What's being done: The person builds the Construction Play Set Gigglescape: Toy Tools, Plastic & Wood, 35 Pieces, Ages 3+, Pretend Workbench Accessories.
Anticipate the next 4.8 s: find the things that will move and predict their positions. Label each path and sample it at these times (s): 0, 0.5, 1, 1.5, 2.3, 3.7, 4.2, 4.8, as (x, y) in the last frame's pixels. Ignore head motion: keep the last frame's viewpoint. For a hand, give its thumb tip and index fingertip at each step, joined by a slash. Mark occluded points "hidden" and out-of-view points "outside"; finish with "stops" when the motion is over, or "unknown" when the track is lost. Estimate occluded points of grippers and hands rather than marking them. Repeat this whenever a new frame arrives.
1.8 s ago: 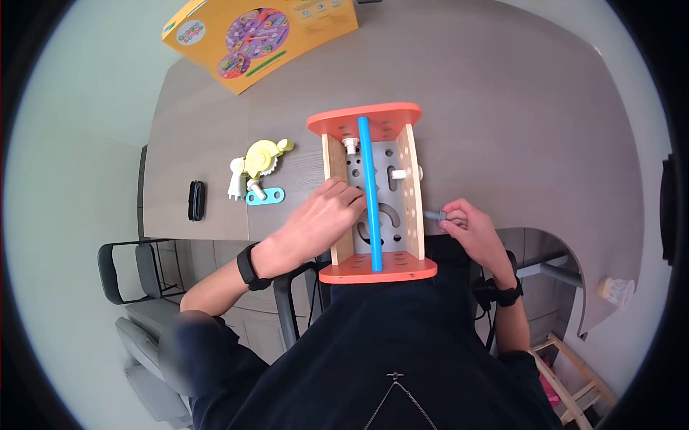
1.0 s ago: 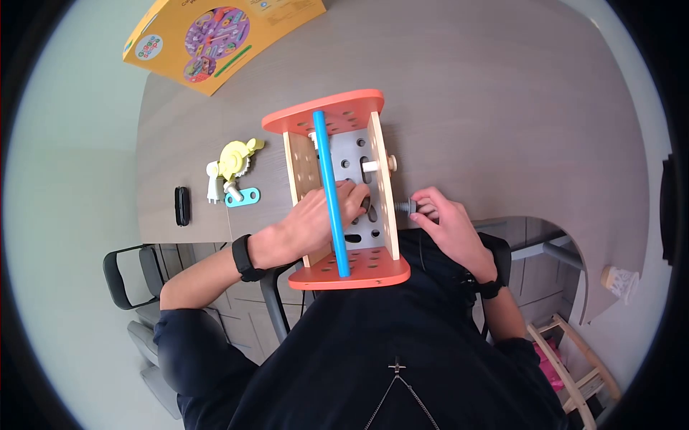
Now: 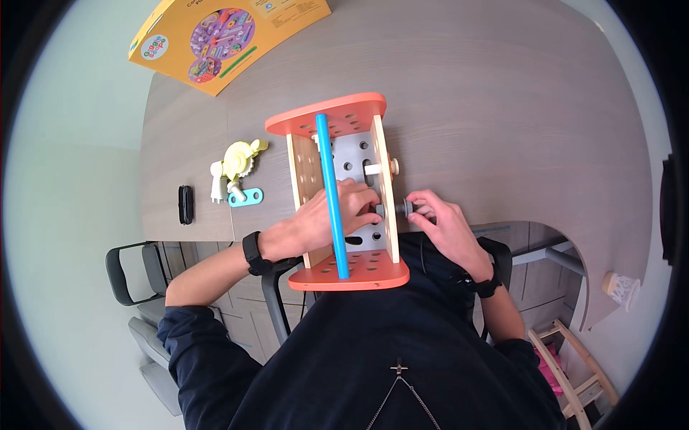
right hand: (411, 214)/(411, 199) (407, 195)/(409, 214) (410, 215)/(407, 199) (407, 195)/(408, 216) (410, 205)/(408, 201) (403, 208)/(402, 201) (403, 207)/(402, 203) (404, 193)/(398, 197)

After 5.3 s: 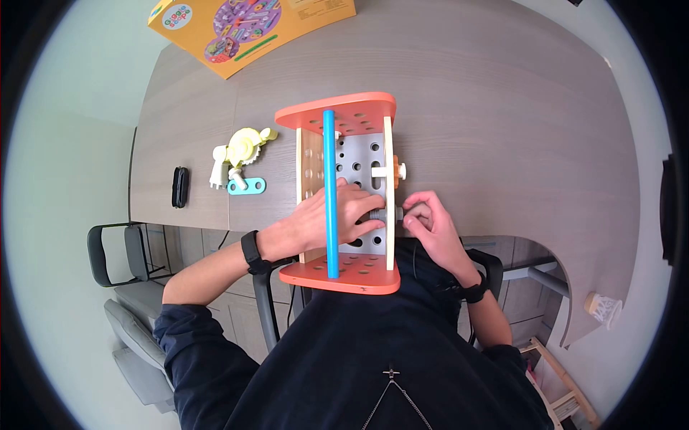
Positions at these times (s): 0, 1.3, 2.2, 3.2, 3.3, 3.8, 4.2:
wooden toy toolbox workbench: (343, 196) (345, 195) (342, 186) (340, 147) (342, 147) (324, 149) (315, 153)
gray toy bolt: (399, 214) hidden hidden (378, 184) (376, 184) (362, 187) (353, 191)
left hand: (379, 226)/(375, 208) (380, 226)/(378, 207) (370, 220)/(370, 200) (249, 165)/(279, 149) (253, 165)/(279, 149) (232, 177)/(220, 170) (239, 180)/(221, 169)
right hand: (409, 201)/(402, 212) (399, 209)/(398, 212) (384, 231)/(391, 189) (387, 191)/(343, 179) (385, 189)/(343, 179) (373, 190)/(333, 180) (373, 201)/(343, 167)

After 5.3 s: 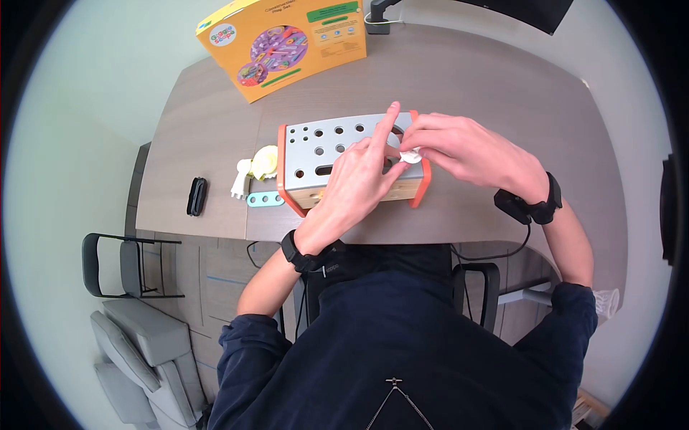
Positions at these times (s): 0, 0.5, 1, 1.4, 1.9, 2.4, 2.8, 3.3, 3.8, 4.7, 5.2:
left hand: (405, 168)/(391, 103) (406, 168)/(398, 104) (412, 172)/(401, 105) (389, 165)/(380, 134) (393, 161)/(392, 135) (404, 163)/(393, 130) (413, 169)/(397, 125) (407, 169)/(398, 110) (401, 168)/(394, 109) (400, 176)/(394, 109) (389, 168)/(389, 106)
right hand: (425, 155)/(409, 149) (412, 157)/(416, 144) (406, 153)/(409, 145) (410, 162)/(408, 150) (405, 152)/(406, 144) (408, 148)/(410, 141) (408, 152)/(418, 147) (404, 154)/(417, 147) (406, 155)/(417, 145) (402, 160)/(405, 153) (399, 168)/(397, 149)

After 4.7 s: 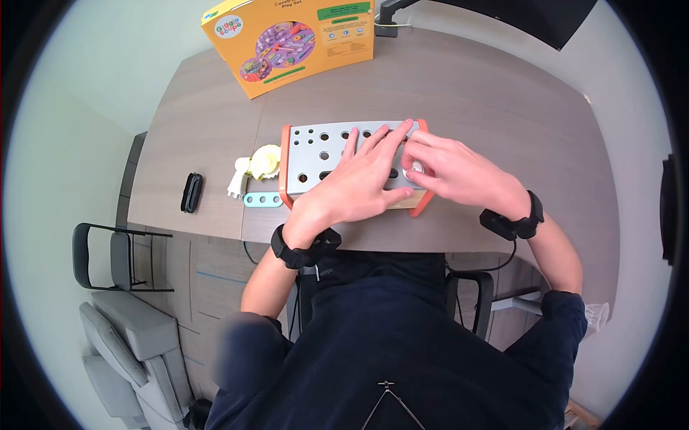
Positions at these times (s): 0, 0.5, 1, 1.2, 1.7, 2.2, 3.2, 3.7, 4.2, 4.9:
yellow toy circular saw: (262, 163) (262, 163) (262, 163) (262, 163) (262, 163) (262, 163) (222, 110) (294, 116) (298, 135) (301, 147)
left hand: (406, 187)/(405, 119) (395, 178)/(400, 115) (397, 180)/(401, 118) (407, 191)/(409, 127) (408, 193)/(408, 145) (400, 172)/(401, 133) (236, 134)/(249, 136) (292, 127)/(293, 109) (296, 131)/(298, 115) (299, 137)/(298, 119)
right hand: (410, 172)/(414, 164) (407, 180)/(406, 160) (416, 176)/(426, 164) (413, 178)/(424, 165) (410, 175)/(420, 163) (410, 175)/(424, 166) (367, 102)/(399, 110) (247, 61)/(282, 89) (229, 97)/(269, 119) (244, 110)/(275, 123)

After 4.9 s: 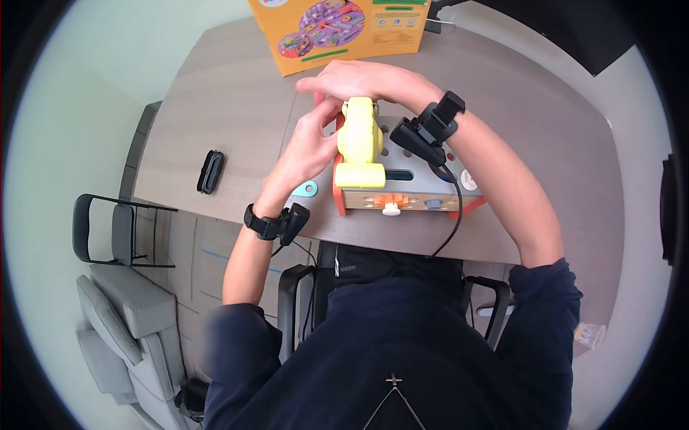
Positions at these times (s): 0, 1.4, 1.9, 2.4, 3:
teal three-hole strip: (305, 188) (331, 170) (359, 177) stops
left hand: (356, 128)/(354, 107) (319, 183)/(316, 146) (343, 185)/(340, 138) (277, 169)/(264, 134) (218, 173)/(202, 159)
right hand: (296, 89)/(325, 107) (403, 173)/(414, 163) (394, 196)/(399, 172) (406, 206)/(410, 178) (441, 193)/(443, 170)

